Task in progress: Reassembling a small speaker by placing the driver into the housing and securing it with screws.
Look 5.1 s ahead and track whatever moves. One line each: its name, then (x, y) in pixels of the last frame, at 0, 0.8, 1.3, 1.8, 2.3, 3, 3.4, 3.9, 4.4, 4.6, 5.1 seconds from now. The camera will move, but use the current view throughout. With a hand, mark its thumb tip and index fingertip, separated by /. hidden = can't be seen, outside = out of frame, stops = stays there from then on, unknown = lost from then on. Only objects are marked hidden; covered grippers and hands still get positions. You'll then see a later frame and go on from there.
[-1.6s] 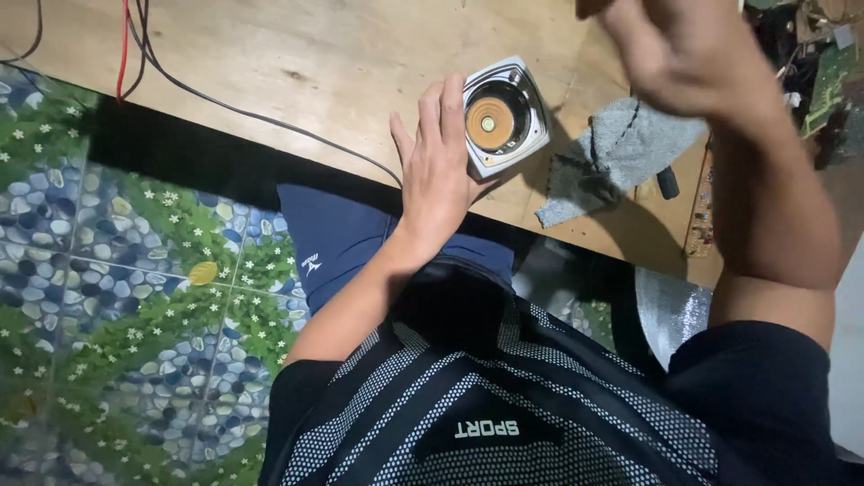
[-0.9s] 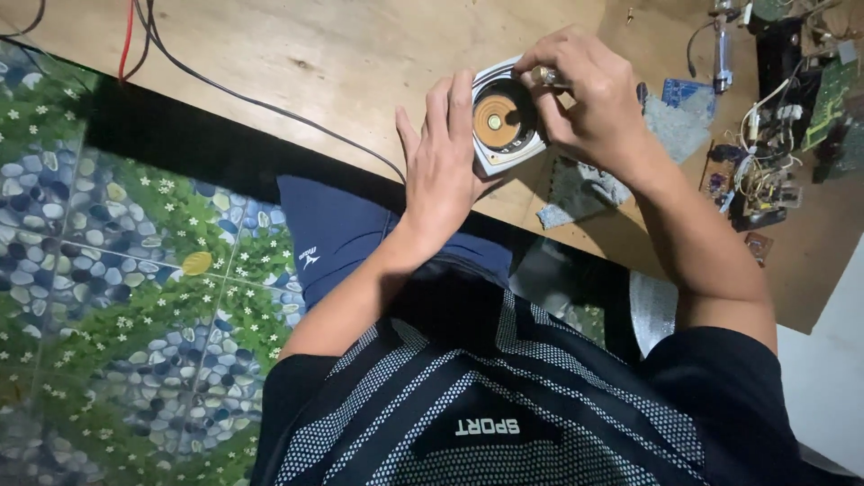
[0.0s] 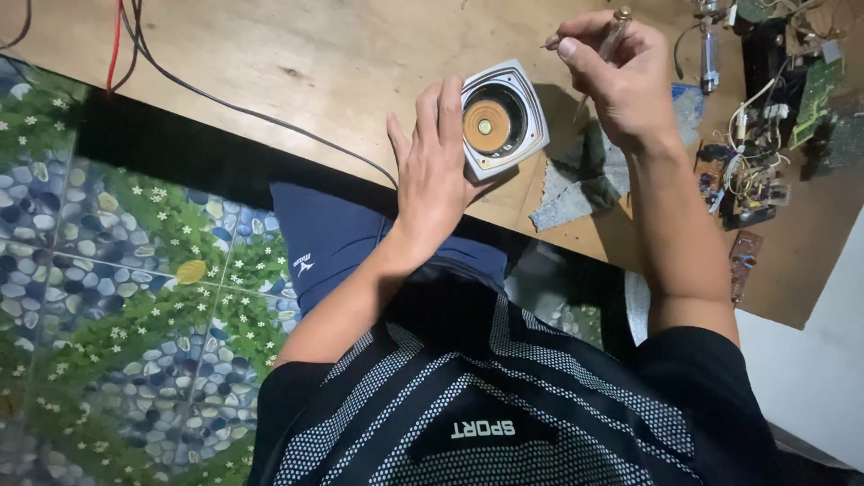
silver speaker front frame: (498, 120) (501, 120) (502, 122) (502, 121) (512, 124) (571, 72) (570, 82) (505, 123) stops
clear-handled screwdriver: (605, 54) (623, 87) (609, 87) (591, 86) (564, 85) (619, 64) (621, 71) (547, 93) (547, 96) (546, 97) (547, 105)
left hand: (525, 163)/(454, 80) (526, 163)/(457, 79) (526, 164)/(459, 79) (524, 166)/(458, 80) (512, 169)/(444, 79) (495, 167)/(453, 93) (496, 165)/(455, 89) (500, 167)/(444, 76) (513, 175)/(440, 70) (532, 204)/(460, 69) (520, 177)/(481, 79)
right hand: (559, 43)/(562, 33) outside/(597, 12) unknown

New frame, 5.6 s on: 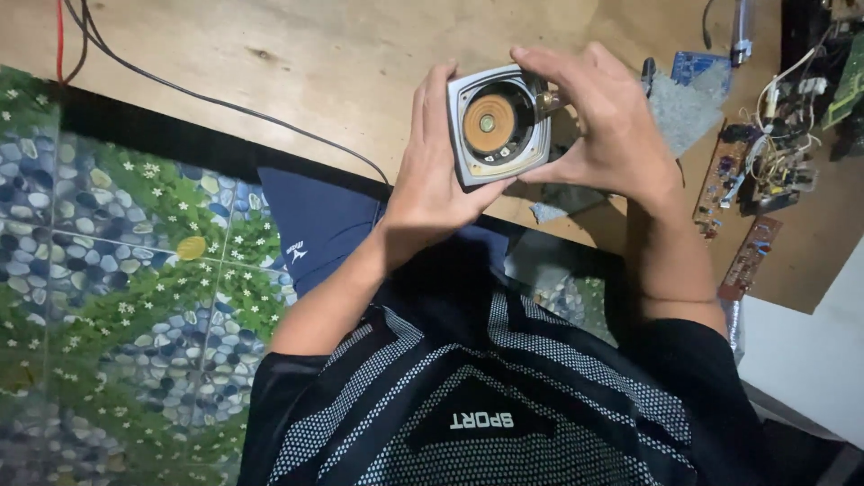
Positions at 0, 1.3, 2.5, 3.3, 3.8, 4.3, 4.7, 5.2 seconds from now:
speaker housing with orange driver: (489, 124) (488, 129) (482, 120) (483, 122) (474, 110) (463, 116) (480, 127) (479, 120)
silver speaker front frame: (498, 124) (503, 124) (493, 114) (493, 118) (475, 95) (459, 97) (488, 124) (489, 115)
clear-handled screwdriver: (548, 101) (623, 90) hidden (565, 64) (563, 99) stops
left hand: (518, 171)/(449, 67) (538, 173)/(463, 68) (535, 162)/(464, 53) (533, 166)/(472, 60) (488, 125)/(435, 30) (510, 154)/(446, 57) (524, 169)/(465, 54) (534, 162)/(463, 60)
right hand: (503, 186)/(523, 57) (562, 183)/(585, 24) (502, 11)/(500, 54) (551, 62)/(565, 44) (452, 130)/outside (420, 107)/outside (559, 46)/outside outside

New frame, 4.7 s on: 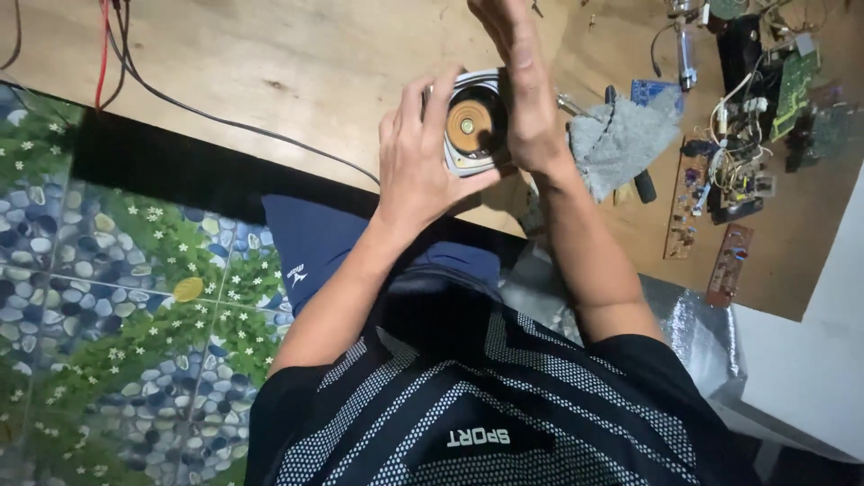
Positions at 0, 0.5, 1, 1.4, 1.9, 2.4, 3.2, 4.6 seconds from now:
small dark screw: (536, 8) outside (543, 26) (504, 73) (510, 68) hidden hidden hidden
right hand: (529, 47)/outside (533, 7)/(534, 6) (553, 14)/(562, 13) (510, 76)/(516, 62) (520, 66)/(520, 57) outside outside (508, 77)/(507, 74)

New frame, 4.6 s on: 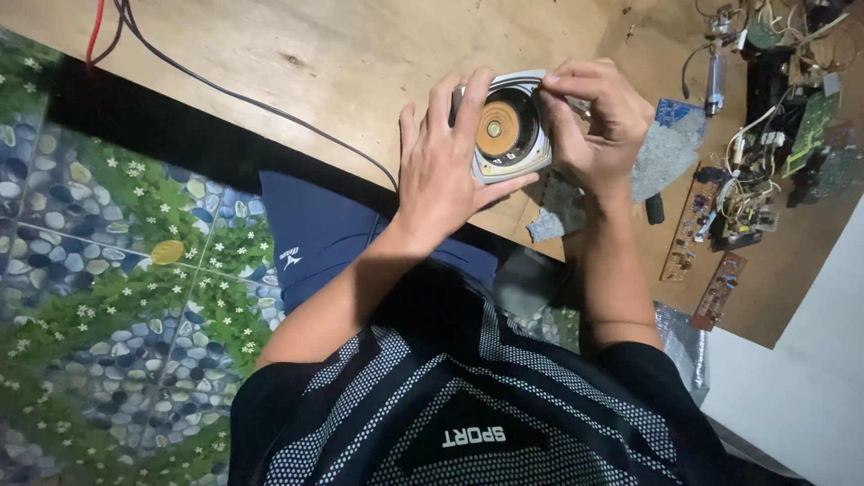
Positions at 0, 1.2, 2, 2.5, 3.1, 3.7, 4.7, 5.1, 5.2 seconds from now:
clear-handled screwdriver: (578, 105) (578, 105) (611, 62) (658, 81) (646, 79) (636, 81) (617, 71) (615, 58) (607, 60)
right hand: (548, 87)/(549, 84) (562, 71)/(573, 39) (596, 61)/(633, 14) (634, 92)/(732, 61) (618, 81)/(707, 54) (612, 78)/(690, 58) (591, 72)/(622, 38) (590, 55)/(631, 12) (604, 58)/(637, 11)

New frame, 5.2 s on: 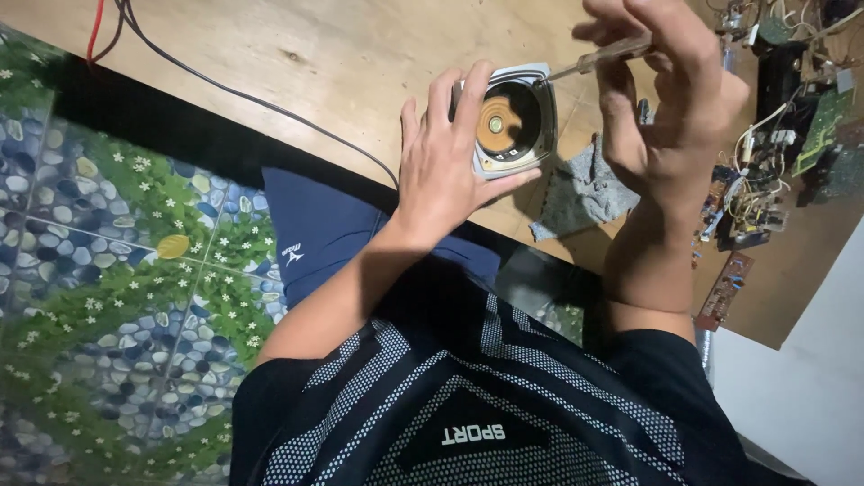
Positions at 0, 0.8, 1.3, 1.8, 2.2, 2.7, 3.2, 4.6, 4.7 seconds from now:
clear-handled screwdriver: (605, 55) (620, 46) (613, 54) (619, 62) (622, 60) (615, 57) (619, 50) (619, 61) (621, 62)
right hand: (608, 53)/(642, 3) (609, 48)/outside (597, 50)/outside (590, 39)/(649, 15) (587, 37)/(654, 13) (572, 38)/(651, 3) (591, 50)/outside (595, 39)/(637, 5) (584, 32)/(637, 8)

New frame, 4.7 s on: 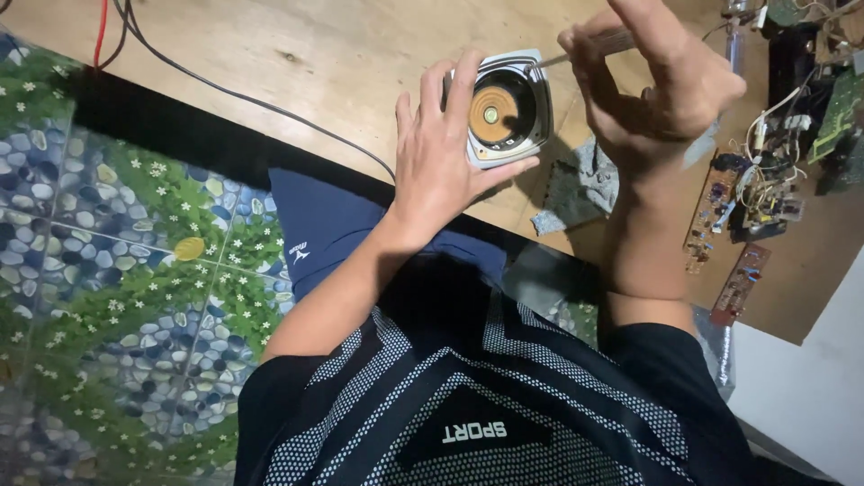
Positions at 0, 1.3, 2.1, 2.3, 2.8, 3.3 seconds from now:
right hand: (568, 18)/outside (590, 31)/outside (558, 32)/outside (569, 33)/outside (559, 32)/(602, 2) (564, 29)/outside

